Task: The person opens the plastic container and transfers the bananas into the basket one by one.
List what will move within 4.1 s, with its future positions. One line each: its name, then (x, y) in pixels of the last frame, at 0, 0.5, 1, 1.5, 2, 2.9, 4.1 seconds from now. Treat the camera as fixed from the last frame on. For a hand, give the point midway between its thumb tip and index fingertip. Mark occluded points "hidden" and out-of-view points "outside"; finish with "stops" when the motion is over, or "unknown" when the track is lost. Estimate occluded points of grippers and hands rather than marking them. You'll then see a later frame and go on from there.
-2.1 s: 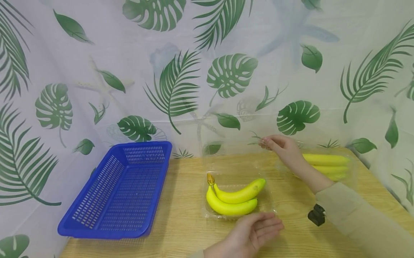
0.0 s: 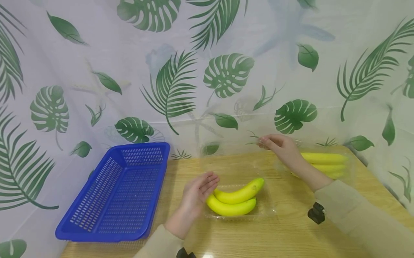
left hand: (217, 170) (207, 166) (206, 167) (209, 167) (213, 170) (216, 174) (216, 175)

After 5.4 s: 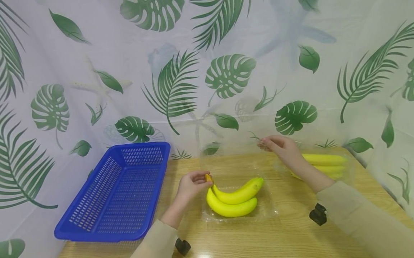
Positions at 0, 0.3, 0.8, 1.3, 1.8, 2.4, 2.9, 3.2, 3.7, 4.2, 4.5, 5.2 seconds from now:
bunch of yellow bananas: (233, 200) (232, 200) (231, 200) (232, 199) (233, 198) (231, 197) (219, 189) (209, 186) (192, 179) (179, 175) (170, 175) (150, 169)
left hand: (217, 174) (216, 172) (216, 171) (215, 170) (215, 168) (212, 165) (199, 159) (190, 156) (176, 151) (164, 149) (156, 149) (135, 146)

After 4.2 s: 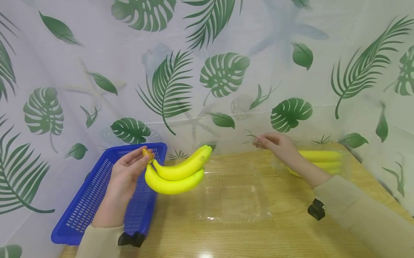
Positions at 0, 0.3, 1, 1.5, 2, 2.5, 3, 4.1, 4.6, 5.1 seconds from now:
bunch of yellow bananas: (176, 176) (166, 175) (151, 166) hidden (133, 166) (128, 170) (131, 178) (129, 185) (127, 186) (119, 188)
left hand: (160, 149) (152, 149) (130, 148) (120, 150) (116, 152) (116, 154) (122, 160) (118, 169) (111, 169) (111, 168)

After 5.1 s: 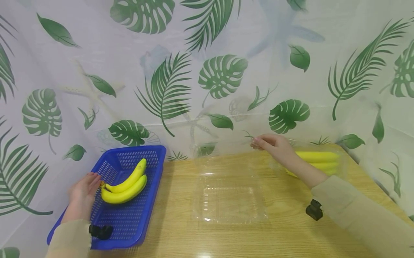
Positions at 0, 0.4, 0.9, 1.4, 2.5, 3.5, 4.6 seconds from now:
left hand: (109, 169) (115, 165) (124, 160) (136, 155) (165, 153) (182, 155) (192, 164)
right hand: (256, 140) (256, 141) (255, 140) (255, 141) (254, 142) (253, 149) (250, 160)

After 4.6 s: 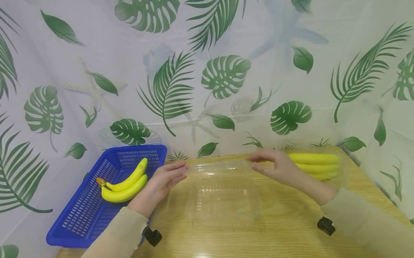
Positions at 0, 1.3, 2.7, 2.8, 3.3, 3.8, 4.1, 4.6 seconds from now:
clear plastic clamshell container: (223, 191) (224, 185) (220, 168) stops
left hand: (193, 164) (202, 172) (200, 153) (200, 152) (199, 151) (197, 148) (200, 147) (211, 146)
right hand: (252, 161) (255, 184) (247, 166) (246, 165) (246, 164) (246, 162) (248, 160) (256, 158)

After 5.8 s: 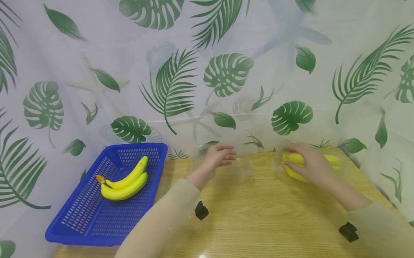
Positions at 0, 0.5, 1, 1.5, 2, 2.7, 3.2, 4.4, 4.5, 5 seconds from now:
clear plastic clamshell container: (312, 169) (312, 169) (312, 169) (312, 169) (312, 169) (312, 169) (312, 169) (307, 175) (306, 176) (303, 181)
bunch of yellow bananas: (309, 166) (309, 166) (309, 166) (309, 166) (309, 166) (309, 166) (313, 167) (307, 172) (306, 174) (302, 178)
left hand: (237, 148) (247, 147) (254, 149) (260, 152) (264, 153) (273, 154) (272, 156) (270, 169) (269, 169) (267, 176)
right hand: (284, 154) (303, 151) (329, 149) (348, 155) (358, 161) (345, 165) (339, 166) (335, 170) (334, 172) (332, 176)

